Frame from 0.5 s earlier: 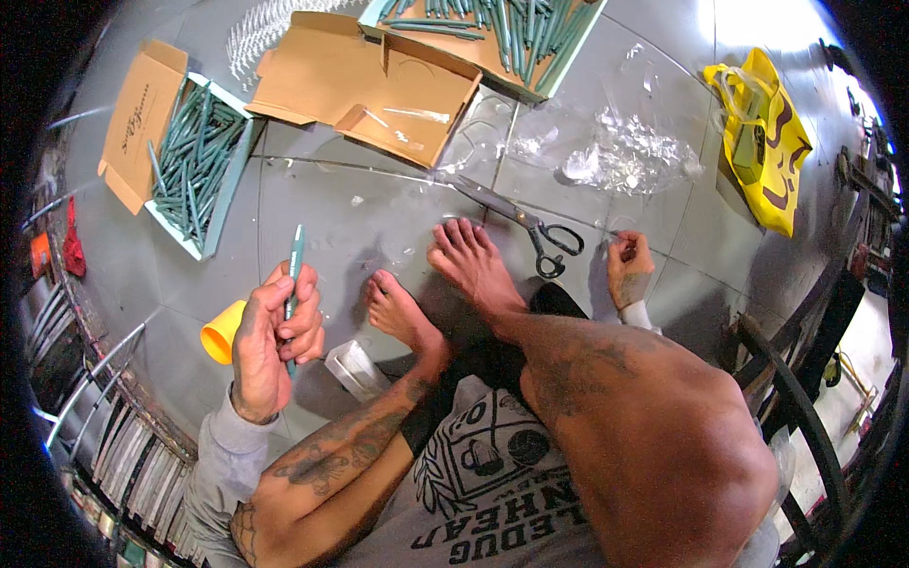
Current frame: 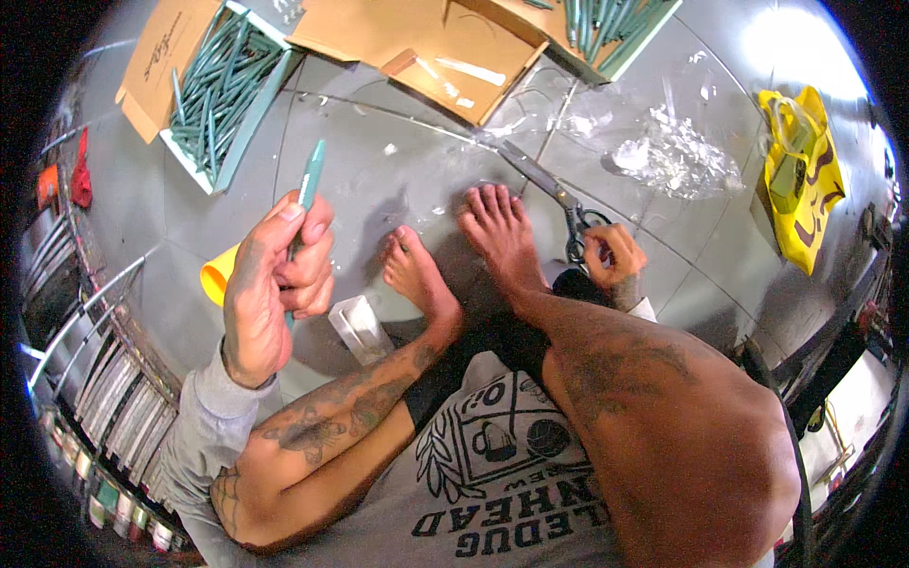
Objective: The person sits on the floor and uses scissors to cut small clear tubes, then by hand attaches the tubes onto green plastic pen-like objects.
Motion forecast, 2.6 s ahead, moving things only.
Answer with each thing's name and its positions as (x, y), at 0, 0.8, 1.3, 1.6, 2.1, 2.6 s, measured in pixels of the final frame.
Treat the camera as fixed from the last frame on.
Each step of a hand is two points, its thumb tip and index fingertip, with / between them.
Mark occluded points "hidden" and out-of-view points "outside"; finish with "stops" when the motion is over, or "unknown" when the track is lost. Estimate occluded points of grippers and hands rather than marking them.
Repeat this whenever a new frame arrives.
green plastic pen: (300, 224) (257, 249) (313, 237) (312, 229) (346, 274) (417, 263)
black-handled scissors: (562, 197) (561, 228) stops
left hand: (281, 199)/(308, 234) (225, 218)/(271, 229) (302, 229)/(332, 242) (321, 212)/(340, 227) (319, 230)/(376, 228) (397, 276)/(444, 143)
right hand: (570, 237)/(574, 224) (612, 184)/(616, 161) (619, 295)/(632, 277) (574, 347)/(579, 334) (560, 280)/(568, 267) (570, 264)/(571, 252)

